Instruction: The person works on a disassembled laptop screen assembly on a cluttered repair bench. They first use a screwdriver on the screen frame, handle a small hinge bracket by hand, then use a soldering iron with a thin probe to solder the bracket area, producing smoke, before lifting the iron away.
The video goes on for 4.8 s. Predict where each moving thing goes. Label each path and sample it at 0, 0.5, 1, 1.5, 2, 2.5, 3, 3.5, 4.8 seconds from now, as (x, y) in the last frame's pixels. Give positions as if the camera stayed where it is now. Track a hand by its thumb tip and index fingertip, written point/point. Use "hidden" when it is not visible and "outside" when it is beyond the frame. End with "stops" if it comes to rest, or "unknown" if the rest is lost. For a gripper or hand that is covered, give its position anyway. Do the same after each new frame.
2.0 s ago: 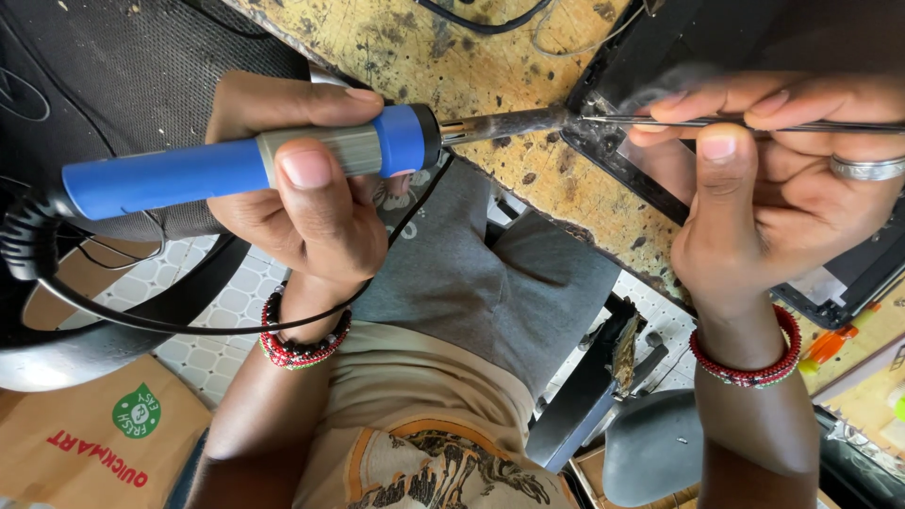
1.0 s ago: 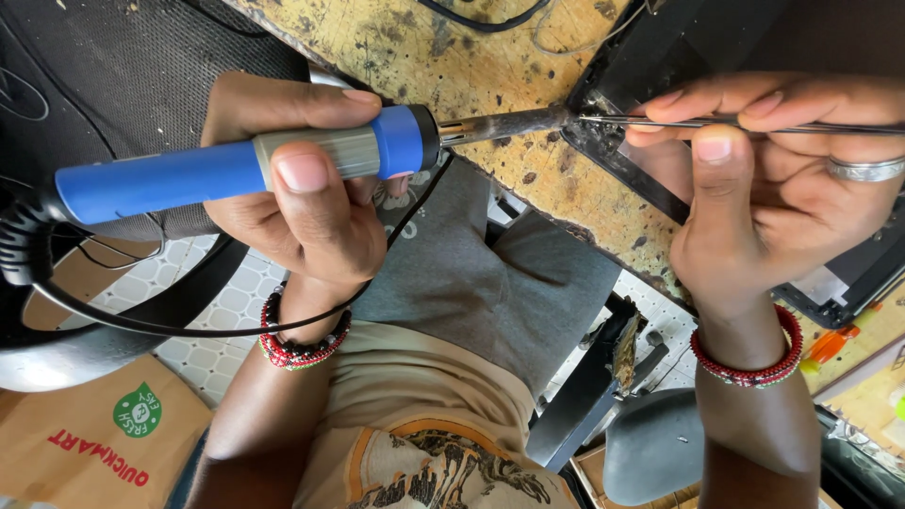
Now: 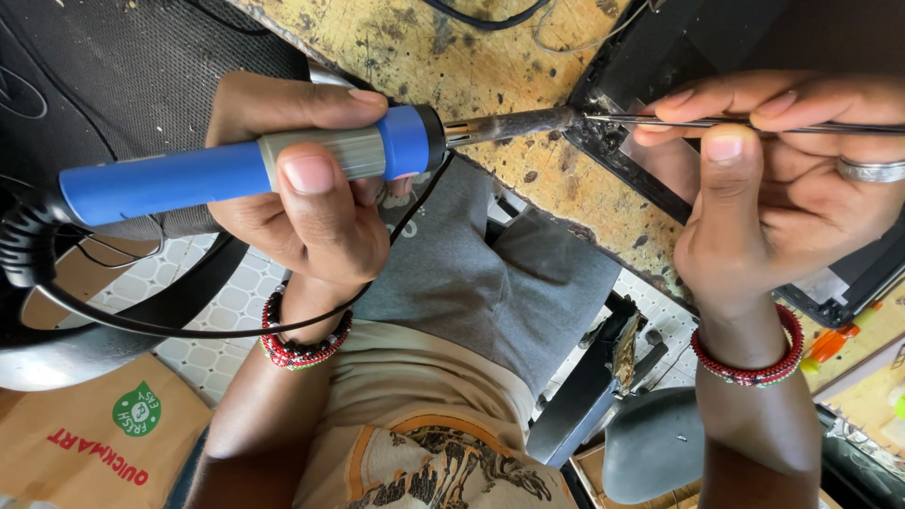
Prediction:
blue soldering iron: (317, 157) (316, 157) (314, 156) (314, 156) (310, 156) (309, 159) (302, 185) (477, 330) outside
thin black tweezers: (752, 124) (754, 123) (752, 123) (752, 124) (749, 122) (760, 126) outside outside outside
left hand: (300, 155)/(363, 107) (304, 157)/(363, 107) (299, 159)/(363, 109) (299, 160)/(363, 110) (295, 159)/(355, 108) (292, 162)/(355, 111) (247, 238)/(305, 139) (463, 501)/(390, 354) (721, 110)/(735, 99)
right hand: (720, 107)/(710, 114) (723, 109)/(737, 115) (718, 103)/(718, 116) (718, 107)/(705, 116) (715, 105)/(701, 116) (725, 108)/(730, 113) outside outside outside

